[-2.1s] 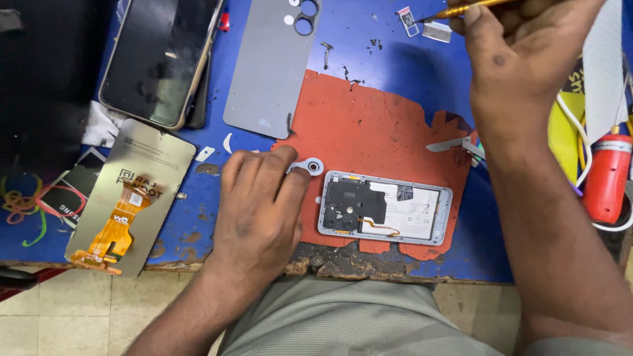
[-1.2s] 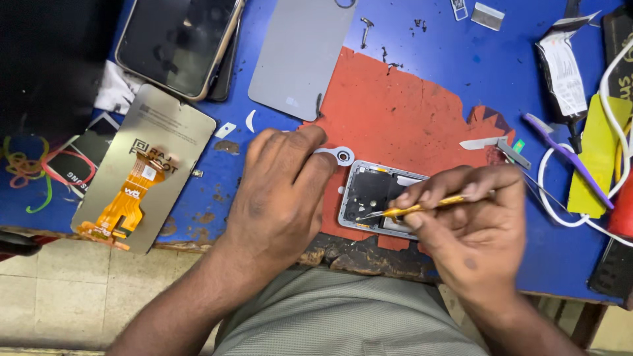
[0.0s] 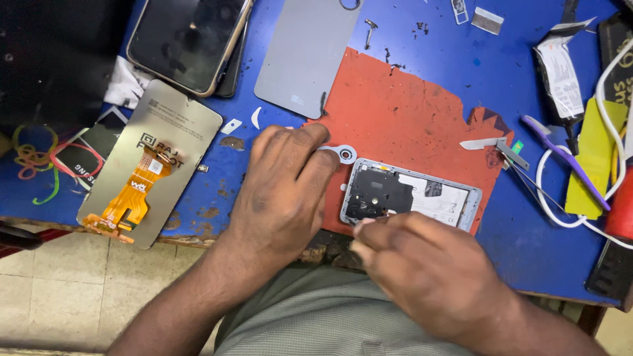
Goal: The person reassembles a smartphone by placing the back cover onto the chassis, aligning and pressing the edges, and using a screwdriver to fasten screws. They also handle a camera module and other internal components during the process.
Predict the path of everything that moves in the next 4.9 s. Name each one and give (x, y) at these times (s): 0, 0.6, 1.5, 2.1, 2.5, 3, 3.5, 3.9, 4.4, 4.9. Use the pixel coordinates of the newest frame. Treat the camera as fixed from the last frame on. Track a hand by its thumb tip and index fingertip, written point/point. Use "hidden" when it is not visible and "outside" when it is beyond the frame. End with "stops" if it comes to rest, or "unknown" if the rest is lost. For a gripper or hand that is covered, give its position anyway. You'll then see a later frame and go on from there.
gold precision screwdriver: (370, 223) hidden hidden outside (551, 22) outside outside (533, 56) (441, 150) (431, 149)
right hand: (360, 254)/(380, 252) (374, 282)/(365, 268) (364, 244)/(354, 229) (501, 5)/outside (517, 31)/outside outside (500, 2)/outside (501, 72)/(577, 41) (424, 159)/(470, 128) (416, 158)/(459, 128)

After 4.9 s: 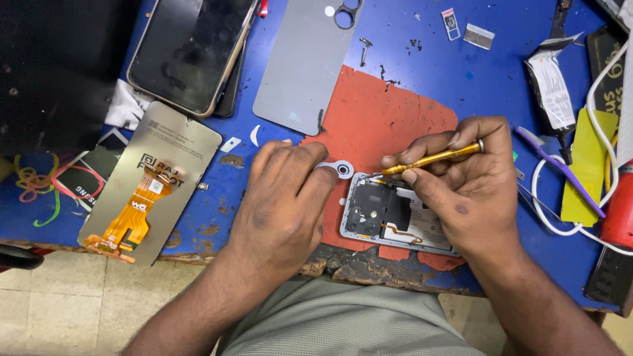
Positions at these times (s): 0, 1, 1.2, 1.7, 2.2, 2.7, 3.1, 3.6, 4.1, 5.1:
gold precision screwdriver: (427, 161) (381, 175) (373, 178) (380, 174) (387, 170) (394, 165) (417, 89) outside (467, 205) (452, 206)
right hand: (412, 170)/(454, 140) (385, 214)/(381, 201) (377, 202)/(391, 188) (380, 217)/(375, 204) (373, 207)/(363, 192) (397, 185)/(405, 153) outside/(463, 7) (465, 2)/outside (435, 196)/(486, 194) (427, 202)/(468, 196)

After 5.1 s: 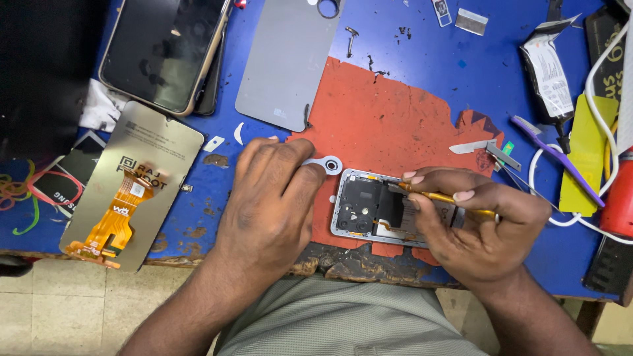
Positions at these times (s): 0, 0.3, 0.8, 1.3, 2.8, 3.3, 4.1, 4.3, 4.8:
gold precision screwdriver: (445, 199) (443, 198) (441, 199) (401, 183) (425, 285) (402, 274) (396, 293) stops
grey camera lens frame: (326, 164) (326, 164) (325, 164) hidden (359, 229) (346, 220) (356, 224) stops
left hand: (305, 187)/(320, 166) (306, 187)/(319, 167) (305, 186)/(320, 168) (304, 189)/(322, 165) (342, 229)/(350, 223) (323, 232)/(332, 211) (337, 243)/(350, 220) (336, 244)/(345, 231) (335, 243)/(338, 231)
right hand: (419, 195)/(460, 189) (416, 197)/(456, 189) (415, 201)/(455, 191) (406, 203)/(421, 198) (370, 246)/(375, 227) (373, 242)/(358, 222) (379, 254)/(362, 226) (379, 258)/(368, 234) (371, 255)/(363, 234)

